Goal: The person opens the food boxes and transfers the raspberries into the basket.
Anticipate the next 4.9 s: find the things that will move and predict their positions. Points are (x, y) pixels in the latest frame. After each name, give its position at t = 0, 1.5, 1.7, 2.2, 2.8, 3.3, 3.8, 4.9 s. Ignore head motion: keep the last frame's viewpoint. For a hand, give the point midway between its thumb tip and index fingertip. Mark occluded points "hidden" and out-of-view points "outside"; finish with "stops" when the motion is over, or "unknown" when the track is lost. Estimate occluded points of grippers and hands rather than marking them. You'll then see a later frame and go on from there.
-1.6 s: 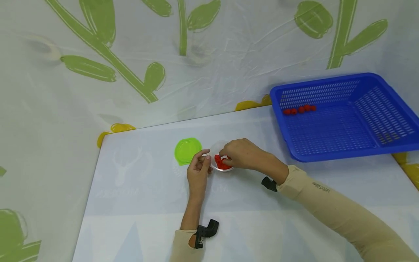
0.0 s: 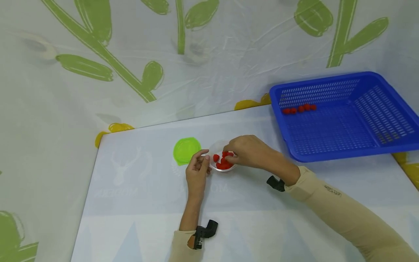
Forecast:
red raspberry: (225, 154) (288, 121) (297, 117) (316, 104) (325, 97) (325, 96) (322, 100) (318, 106)
right hand: (226, 159) (287, 127) (297, 122) (315, 108) (325, 97) (326, 97) (323, 102) (322, 103)

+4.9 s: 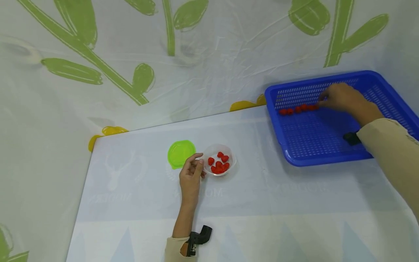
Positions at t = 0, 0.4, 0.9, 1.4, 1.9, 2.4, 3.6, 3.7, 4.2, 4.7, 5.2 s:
red raspberry: (211, 161) (211, 161) (211, 161) (211, 161) (211, 161) (211, 161) (213, 156) (215, 155) (234, 148) (262, 134) (293, 116)
right hand: (320, 103) (313, 105) (285, 122) (251, 148) (223, 159) (215, 164) (217, 161) (218, 161) (234, 153) (261, 139) (294, 122)

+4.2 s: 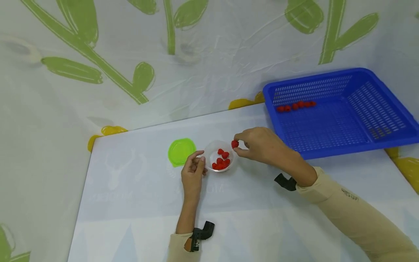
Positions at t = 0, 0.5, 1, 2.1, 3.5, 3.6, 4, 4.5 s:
red raspberry: (234, 144) (261, 130) (291, 111) (324, 92) (320, 99) stops
right hand: (235, 149) (261, 135) (292, 118) (324, 94) (321, 101) (321, 101) (322, 97) (306, 103)

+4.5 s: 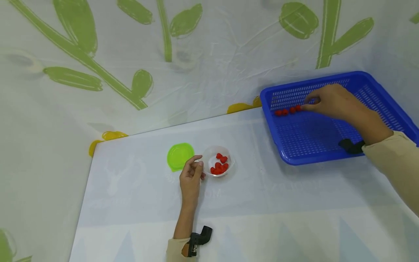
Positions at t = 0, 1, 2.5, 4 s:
red raspberry: (224, 159) (224, 159) hidden (281, 120)
right hand: (303, 107) (259, 140) (223, 159) (282, 124)

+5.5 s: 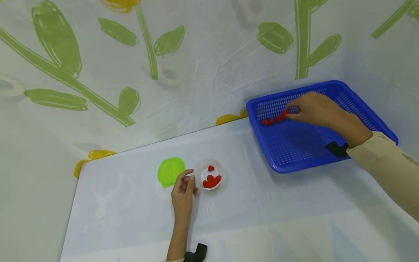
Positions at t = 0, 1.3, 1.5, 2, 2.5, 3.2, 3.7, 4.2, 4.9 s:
red raspberry: (285, 114) (269, 124) (268, 127) stops
right hand: (287, 116) (270, 129) (269, 130) (266, 129) (268, 127) (256, 133) (241, 147) (225, 164) (211, 175)

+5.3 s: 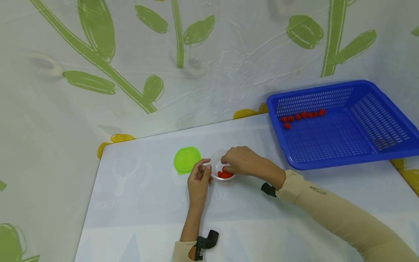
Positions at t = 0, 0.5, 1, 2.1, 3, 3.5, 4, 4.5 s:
red raspberry: (225, 169) (225, 168) (224, 167) (247, 149) (287, 117) (298, 110) (299, 112) (299, 117)
right hand: (223, 169) (226, 170) (228, 168) (247, 152) (290, 120) (300, 113) (301, 113) (298, 119)

